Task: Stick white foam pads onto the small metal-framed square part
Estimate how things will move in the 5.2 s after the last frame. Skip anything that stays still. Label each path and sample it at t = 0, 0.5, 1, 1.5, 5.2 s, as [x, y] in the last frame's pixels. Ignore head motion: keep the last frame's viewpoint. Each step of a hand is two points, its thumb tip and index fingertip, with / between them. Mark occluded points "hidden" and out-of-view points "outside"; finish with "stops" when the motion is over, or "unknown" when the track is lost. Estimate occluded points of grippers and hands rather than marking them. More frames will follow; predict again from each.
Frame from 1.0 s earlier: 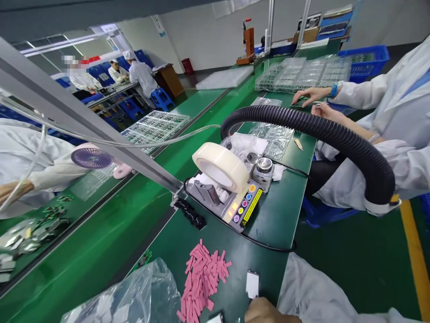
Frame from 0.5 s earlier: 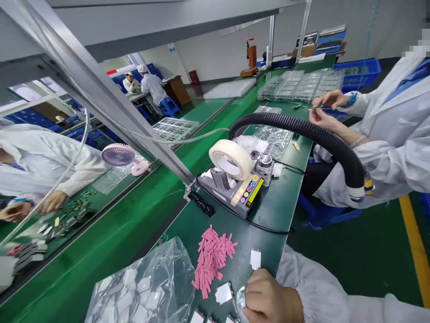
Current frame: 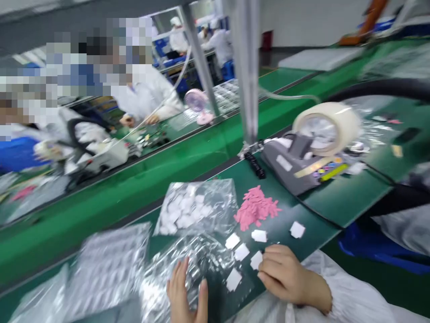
left hand: [197, 286]/[187, 262] outside/[182, 312] outside/[157, 319] outside/[150, 319] unknown
right hand: [259, 273]/[264, 283] [208, 294]/[206, 298] outside outside unknown

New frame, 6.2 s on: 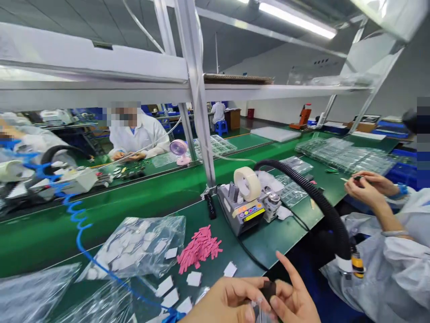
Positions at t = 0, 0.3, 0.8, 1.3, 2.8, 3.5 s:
dark square glass panel: [269, 291] [209, 307] [160, 320] hidden [170, 286] [172, 310]
small clear square frame: [261, 313] outside outside hidden [156, 315] outside
left hand: outside/[275, 318] outside outside outside [143, 305]/[169, 303] outside
right hand: [274, 295]/[279, 255] [214, 310]/[223, 255] [173, 300]/[180, 313] [188, 315]/outside [179, 322]/[185, 279] outside/[187, 296]

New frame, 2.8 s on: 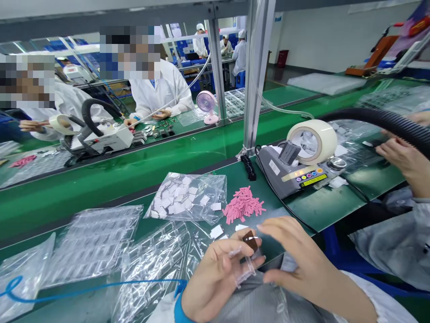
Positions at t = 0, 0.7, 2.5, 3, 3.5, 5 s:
dark square glass panel: [250, 241] [271, 271] [301, 264] [255, 240] [273, 251] [230, 229]
small clear square frame: [245, 267] [245, 301] hidden [235, 257] [255, 265] [230, 232]
left hand: [230, 257]/[251, 256] [227, 289]/[265, 288] unknown
right hand: [262, 272]/[256, 234] [293, 309]/[274, 254] [311, 249]/[303, 254] [263, 245]/[264, 256] [274, 286]/[265, 240] [266, 219]/[266, 212]

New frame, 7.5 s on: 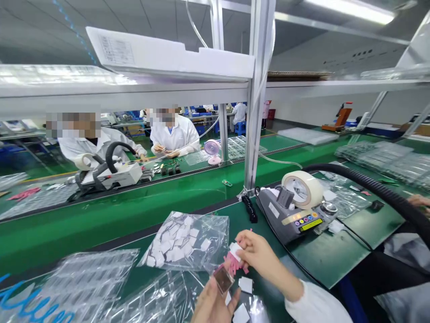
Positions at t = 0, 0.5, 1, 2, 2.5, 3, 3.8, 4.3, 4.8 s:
dark square glass panel: [223, 279] [274, 305] [274, 300] [280, 302] [297, 310] outside [290, 309] [284, 299] [283, 298]
small clear square frame: [223, 280] [274, 306] [274, 301] [280, 302] [298, 311] outside [285, 307] [284, 301] [283, 300]
small pink strip: [219, 269] [268, 289] [269, 285] [277, 285] [291, 292] hidden hidden [280, 286] [278, 284]
white square pad: [236, 251] [278, 282] [279, 283] [298, 298] [314, 261] [307, 313] [289, 303] [300, 286] [294, 295]
left hand: [212, 273]/[223, 266] [261, 296]/[277, 291] [265, 291]/[278, 291] [270, 285]/[282, 284] [288, 295]/[310, 300] [291, 292]/[315, 319] [279, 285]/[295, 306] [270, 278]/[293, 300] [271, 282]/[290, 297]
right hand: [231, 251]/[234, 248] [281, 276]/[285, 288] [280, 275]/[269, 269] [305, 286]/[281, 286] [320, 257]/[304, 252] outside [296, 312]/[292, 319] [306, 300]/[299, 281] [300, 303]/[291, 278]

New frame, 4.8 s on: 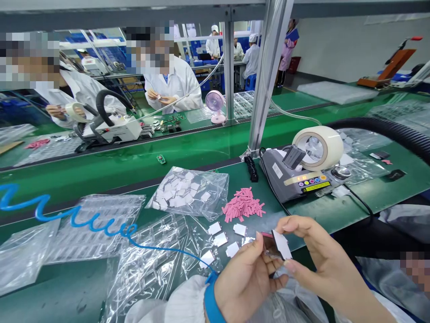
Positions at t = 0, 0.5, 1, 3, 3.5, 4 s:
dark square glass panel: [270, 245] hidden hidden hidden hidden [284, 245]
small clear square frame: [270, 247] [267, 249] [264, 256] hidden hidden [283, 247]
white square pad: [282, 245] [271, 246] [266, 255] hidden hidden [282, 256]
left hand: [260, 232]/[277, 245] [259, 230]/[277, 243] [263, 240]/[271, 254] unknown
right hand: [287, 251]/[283, 232] [277, 254]/[267, 250] [274, 262]/[262, 266] [318, 182]/[309, 187] [321, 232]/[319, 236] [300, 246]/[301, 258]

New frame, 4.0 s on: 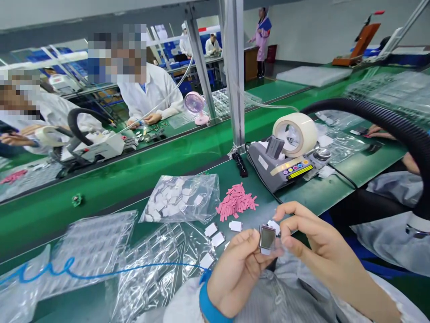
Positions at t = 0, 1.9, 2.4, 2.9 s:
left hand: [261, 231]/[269, 238] [254, 251]/[245, 250] [270, 240]/[272, 253] [244, 229]/[251, 237]
right hand: [281, 236]/[284, 248] [286, 224]/[283, 223] unknown

